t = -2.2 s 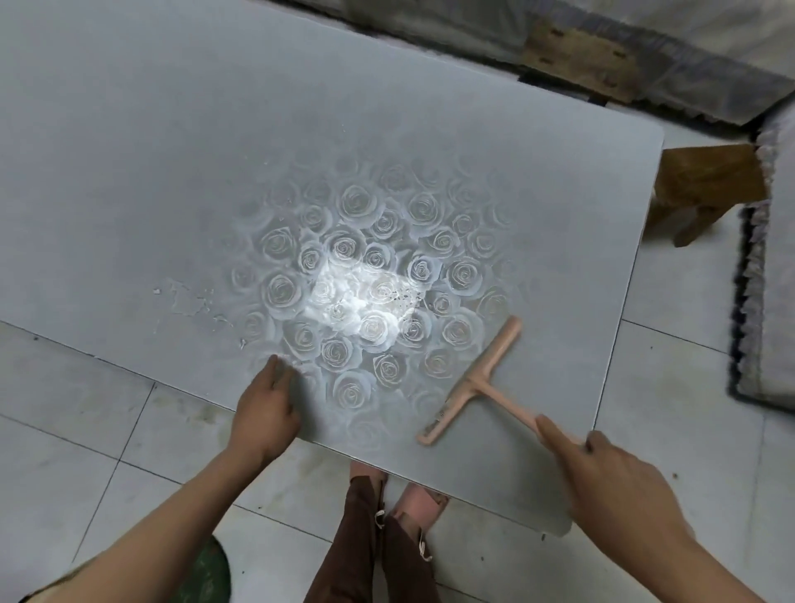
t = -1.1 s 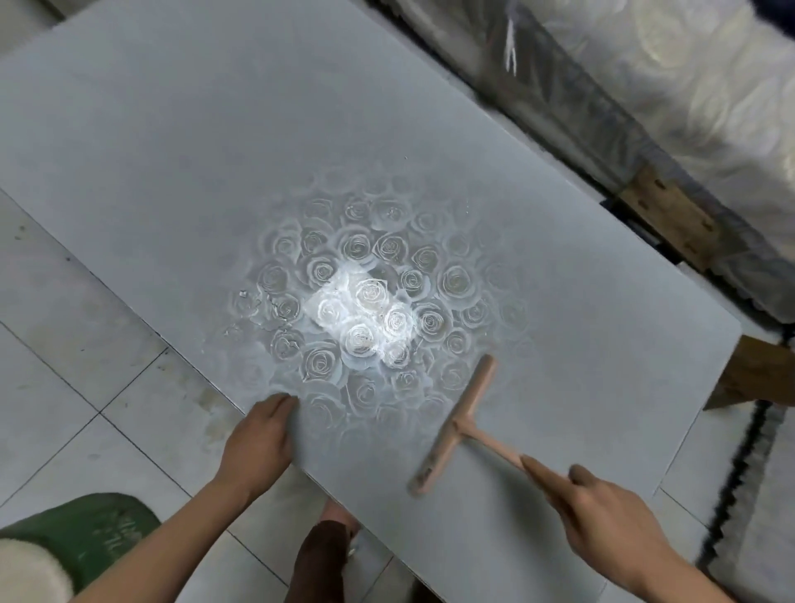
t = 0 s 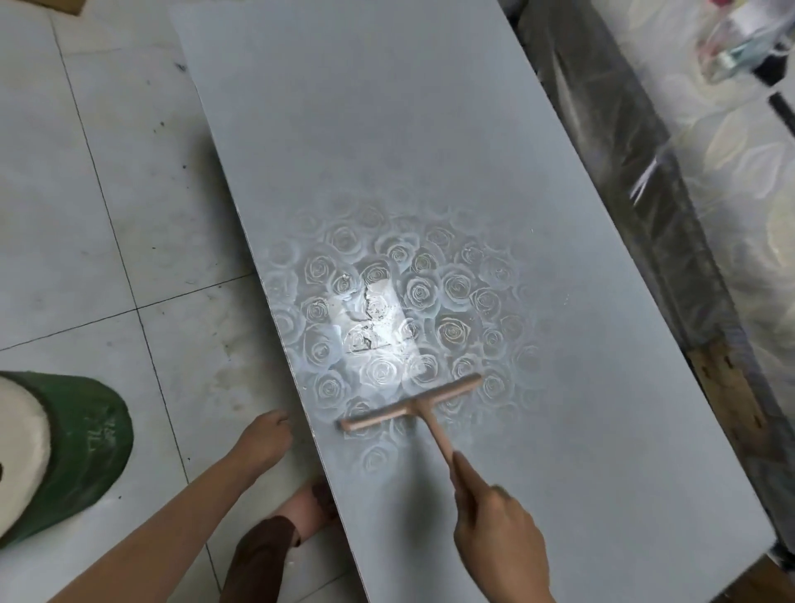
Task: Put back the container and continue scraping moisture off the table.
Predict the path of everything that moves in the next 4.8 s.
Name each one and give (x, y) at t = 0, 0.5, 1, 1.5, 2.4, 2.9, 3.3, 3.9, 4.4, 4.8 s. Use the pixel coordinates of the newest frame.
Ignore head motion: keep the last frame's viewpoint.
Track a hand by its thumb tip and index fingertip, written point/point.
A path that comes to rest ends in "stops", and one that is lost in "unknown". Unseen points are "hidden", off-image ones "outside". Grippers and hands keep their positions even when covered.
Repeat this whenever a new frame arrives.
pink squeegee: (425, 414) (390, 411) (343, 380) (377, 335) (558, 466) (602, 551) (630, 572) (577, 470) (531, 387) (451, 326)
left hand: (281, 438)/(294, 428) (270, 446)/(285, 439) (236, 444)/(236, 430) (248, 421)/(252, 389) (394, 441)/(391, 415) (453, 524)/(444, 490) (437, 510)/(431, 463) (391, 433)/(382, 387) (370, 426)/(377, 382) (362, 427)/(374, 381)
right hand: (456, 474)/(451, 431) (400, 542)/(406, 478) (357, 465)/(363, 413) (401, 418)/(400, 377) (612, 574)/(612, 521) outside/(635, 597) outside (641, 544)/(623, 501) (597, 442)/(578, 408) (509, 363)/(490, 336)

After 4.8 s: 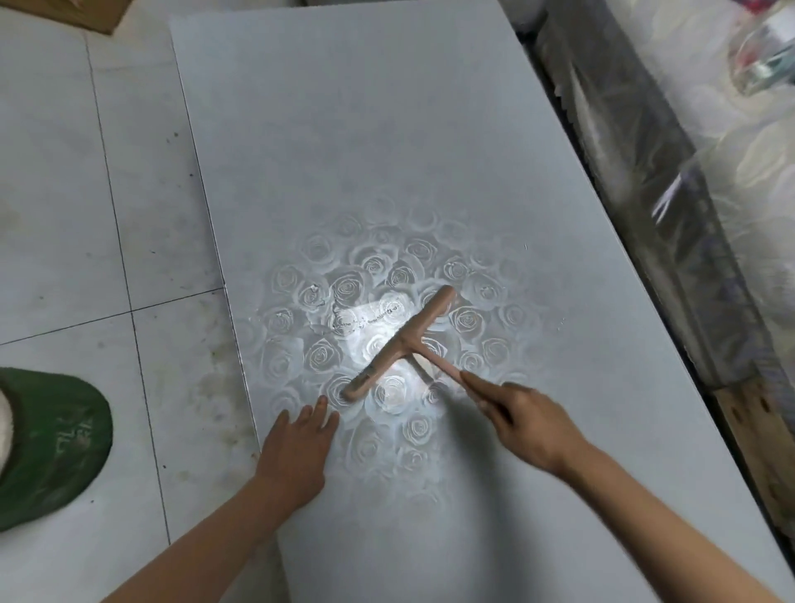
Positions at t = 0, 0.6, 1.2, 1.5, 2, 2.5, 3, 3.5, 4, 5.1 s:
pink squeegee: (416, 347) (409, 341) (689, 586) (709, 593) outside (681, 548) (648, 474) (620, 433) (555, 413) (460, 374)
left hand: (315, 452)/(336, 401) (310, 449)/(334, 401) (501, 561)/(499, 496) outside/(551, 554) outside/(543, 544) outside/(539, 544) (543, 559)/(539, 540) (495, 507)/(457, 459) (489, 496)/(446, 461) (407, 497)/(333, 456)
right hand: (478, 393)/(459, 360) (480, 377)/(455, 347) outside unknown

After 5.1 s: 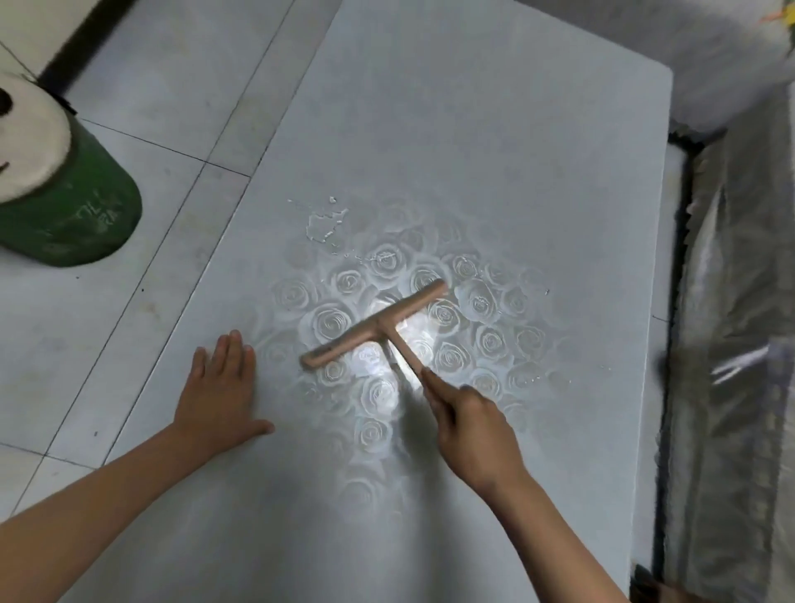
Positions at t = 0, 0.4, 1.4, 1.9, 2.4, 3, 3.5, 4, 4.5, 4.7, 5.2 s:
pink squeegee: (390, 332) (395, 387) outside outside outside (34, 594) (46, 505) (89, 432) (148, 389) (192, 302) (201, 235)
left hand: (278, 420)/(245, 338) (278, 419)/(246, 339) outside/(45, 593) outside outside (4, 597)/outside (58, 535)/(91, 507) (76, 498)/(89, 492) (105, 429)/(140, 392) (134, 405)/(159, 381) (141, 340)/(185, 314)
right hand: (432, 392)/(416, 358) (443, 443)/(420, 406) outside outside outside outside/(41, 601) outside/(50, 510) (87, 517)/(97, 408) (143, 457)/(153, 376) (171, 377)/(200, 307) (176, 302)/(207, 239)

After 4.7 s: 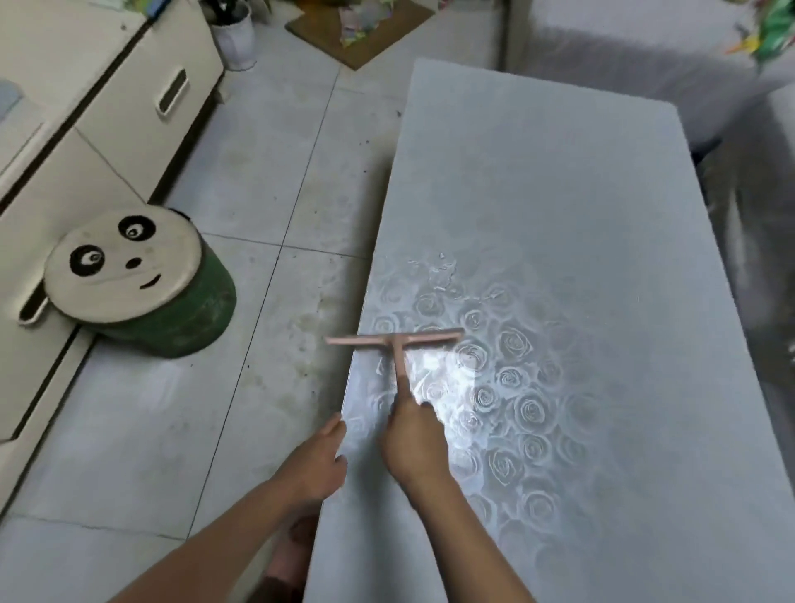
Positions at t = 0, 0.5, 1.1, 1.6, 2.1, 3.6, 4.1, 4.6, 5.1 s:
pink squeegee: (399, 351) (391, 297) (441, 299) (519, 495) outside (508, 385) (506, 358) (489, 332) (491, 303)
left hand: (340, 453)/(345, 431) (335, 395)/(356, 369) (361, 389)/(376, 364) (384, 431)/(401, 400) (388, 580)/(395, 544) (388, 388)/(391, 351) (382, 380)/(393, 345) (364, 361)/(395, 341) (369, 361)/(393, 342)
right hand: (398, 414)/(403, 354) (386, 353)/(395, 300) (445, 339)/(450, 292) outside/(537, 567) outside (513, 448)/(515, 412) (515, 433)/(522, 381) (499, 400)/(505, 340) (503, 360)/(503, 306)

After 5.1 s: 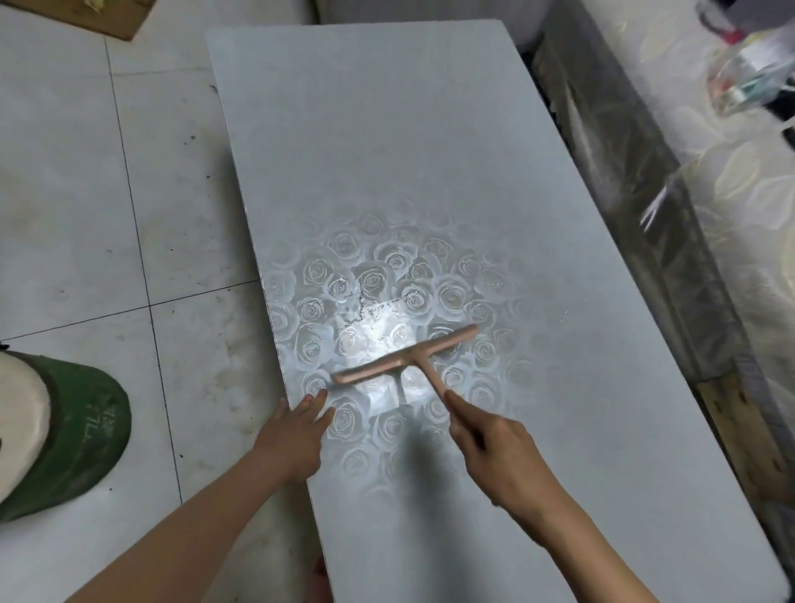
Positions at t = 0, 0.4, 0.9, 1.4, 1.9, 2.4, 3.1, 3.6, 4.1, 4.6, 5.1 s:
pink squeegee: (421, 362) (512, 450) outside (683, 576) (698, 602) outside (640, 531) (622, 492) (594, 446) (574, 436) (569, 428)
left hand: (318, 436)/(333, 398) (363, 466)/(372, 421) (511, 590)/(500, 534) (526, 598)/(513, 541) outside/(511, 544) outside/(516, 545) (515, 600)/(515, 546) (509, 586)/(512, 548) (488, 522)/(440, 471) (485, 519)/(435, 467) (486, 514)/(434, 467)
right hand: (454, 415)/(435, 367) (541, 526)/(532, 473) outside outside/(703, 588) outside outside (657, 582)/(642, 531) (647, 548)/(628, 497) (630, 499)/(609, 457) (609, 482)/(585, 439) (610, 468)/(582, 431)

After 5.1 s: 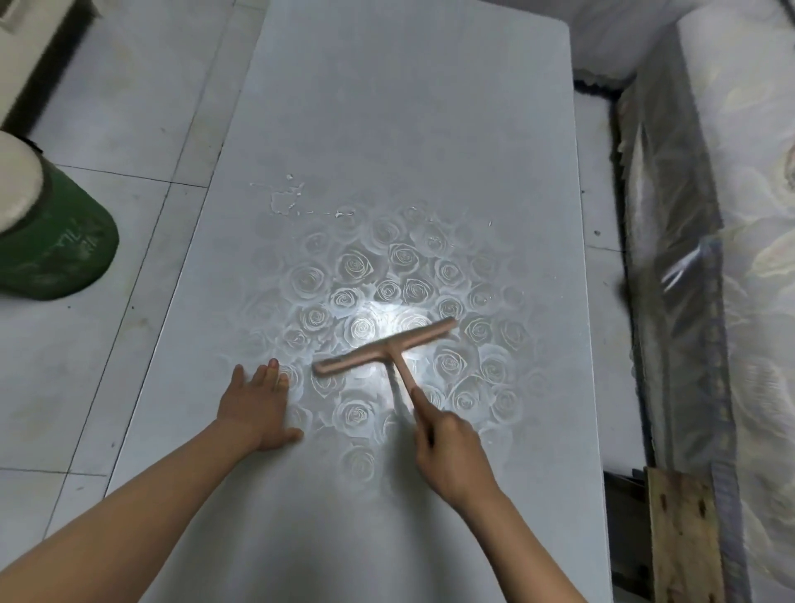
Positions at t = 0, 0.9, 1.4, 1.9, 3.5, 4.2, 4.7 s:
pink squeegee: (396, 356) (364, 329) (338, 302) (320, 279) outside outside (574, 586)
left hand: (303, 425)/(284, 366) (294, 413)/(288, 363) (254, 354)/(236, 313) (251, 366)/(215, 314) (417, 527)/(425, 479) (413, 531)/(416, 475) (414, 525)/(418, 472)
right hand: (418, 412)/(410, 366) (396, 375)/(367, 318) (371, 355)/(340, 298) (351, 330)/(324, 276) outside outside outside

